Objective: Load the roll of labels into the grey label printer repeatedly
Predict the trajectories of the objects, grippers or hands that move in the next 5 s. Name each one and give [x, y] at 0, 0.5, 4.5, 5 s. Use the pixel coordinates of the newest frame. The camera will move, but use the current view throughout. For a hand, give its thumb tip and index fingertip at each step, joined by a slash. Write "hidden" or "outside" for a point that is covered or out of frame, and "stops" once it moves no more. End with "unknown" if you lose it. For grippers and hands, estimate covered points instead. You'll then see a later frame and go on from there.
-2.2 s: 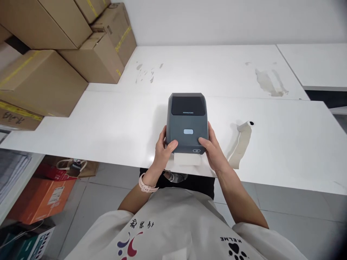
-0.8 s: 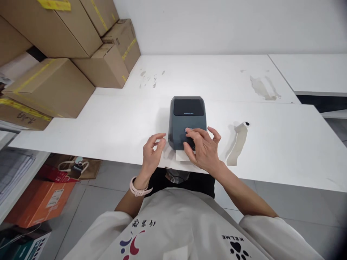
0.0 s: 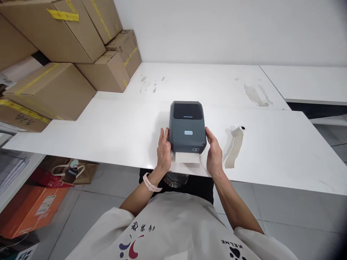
grey label printer: [187, 127] [186, 120] [188, 126] [188, 126]
left hand: [167, 141]/[168, 128] [175, 114]/[169, 102] [178, 146]/[166, 130] [174, 133]/[164, 121]
right hand: [211, 142]/[206, 129] [220, 76]/[221, 66] [203, 118]/[199, 101] [214, 125]/[216, 110]

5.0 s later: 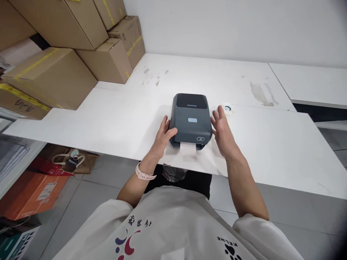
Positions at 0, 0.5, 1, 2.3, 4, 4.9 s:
grey label printer: [191, 121] [190, 122] [189, 122] [190, 116] [190, 111] [190, 111]
large wide white label roll: [228, 110] [228, 110] [228, 110] [228, 110] [228, 110] [195, 109]
small narrow white label roll: hidden hidden hidden [188, 122] [240, 130] [237, 131]
left hand: [176, 128]/[166, 115] [181, 133]/[176, 123] [179, 147]/[178, 153] [174, 100]/[170, 86] [179, 120]/[173, 103] [178, 121]/[171, 102]
right hand: [217, 121]/[220, 106] [197, 133]/[206, 116] [198, 131]/[208, 119] [229, 86]/[231, 64] [236, 134]/[236, 129] [197, 121]/[193, 106]

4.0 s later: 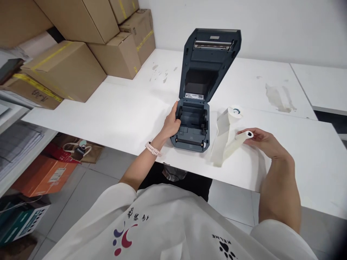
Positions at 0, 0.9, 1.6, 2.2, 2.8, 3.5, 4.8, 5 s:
grey label printer: [194, 114] [194, 114] [194, 114] [194, 114] [194, 111] [193, 123] stops
large wide white label roll: [234, 115] [200, 109] [191, 116] stops
right hand: [242, 139]/[243, 133] [201, 122]/[197, 106] [187, 138]/[182, 128] [181, 152]/[177, 136] [259, 29]/[245, 28] [204, 135]/[211, 122] [192, 139]/[191, 131] [190, 140]/[190, 132]

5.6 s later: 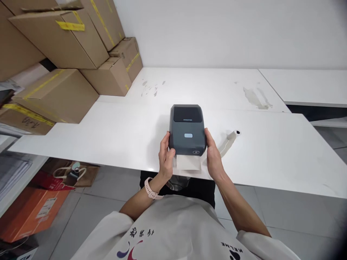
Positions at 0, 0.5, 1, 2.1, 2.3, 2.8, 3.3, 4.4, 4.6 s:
grey label printer: [188, 130] [189, 128] [187, 118] stops
large wide white label roll: [185, 124] [185, 124] [185, 124] [223, 115] [219, 117] stops
small narrow white label roll: [235, 134] [235, 134] [235, 134] [235, 134] [235, 134] [248, 132] [184, 127] [185, 129] [185, 129]
left hand: [172, 147]/[169, 132] [169, 135]/[163, 117] [173, 126]/[169, 115] [173, 130]/[175, 124] [173, 130]/[174, 124] [174, 130]/[175, 123] [176, 127]/[175, 122] [180, 129]/[172, 122] [186, 144]/[170, 127]
right hand: [209, 146]/[206, 128] [225, 133]/[211, 102] [187, 68]/[188, 59] [218, 119]/[218, 110] [231, 124]/[229, 114] [237, 141]/[222, 131] [183, 128]/[182, 125] [185, 151]/[180, 144] [211, 94]/[211, 82]

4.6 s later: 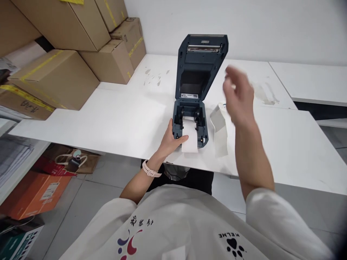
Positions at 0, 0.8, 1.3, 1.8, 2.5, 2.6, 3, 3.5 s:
grey label printer: [191, 108] [191, 120] [191, 121] [191, 120] [194, 118] [194, 117] [190, 109] [190, 109]
left hand: [188, 135]/[173, 118] [183, 129]/[174, 118] [180, 140]/[171, 129] [191, 149]/[186, 159] [170, 121]/[173, 109] [170, 116]/[173, 103] [182, 118]/[175, 102] [178, 121]/[174, 101]
right hand: [220, 83]/[221, 69] [202, 129]/[207, 116] [202, 129]/[206, 118] [203, 129]/[206, 117] [217, 127]/[215, 108] [220, 121]/[217, 102] [216, 58]/[227, 27] [191, 123]/[183, 122]

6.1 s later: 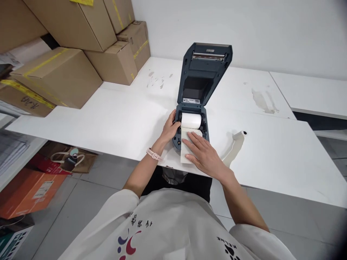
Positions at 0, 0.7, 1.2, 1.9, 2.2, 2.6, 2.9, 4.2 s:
grey label printer: [192, 113] [192, 113] [192, 113] [193, 125] stops
left hand: [179, 124]/[177, 108] [180, 122]/[177, 109] [189, 145]/[172, 127] [179, 125]/[171, 116] [185, 131]/[182, 121] [172, 143]/[169, 143] [191, 154]/[184, 164] [172, 138]/[175, 124]
right hand: [185, 157]/[180, 141] [177, 156]/[178, 139] [234, 67]/[234, 61] [207, 129]/[210, 116] [203, 135]/[206, 121] [204, 134]/[207, 121] [204, 134]/[208, 120] [219, 141]/[214, 127]

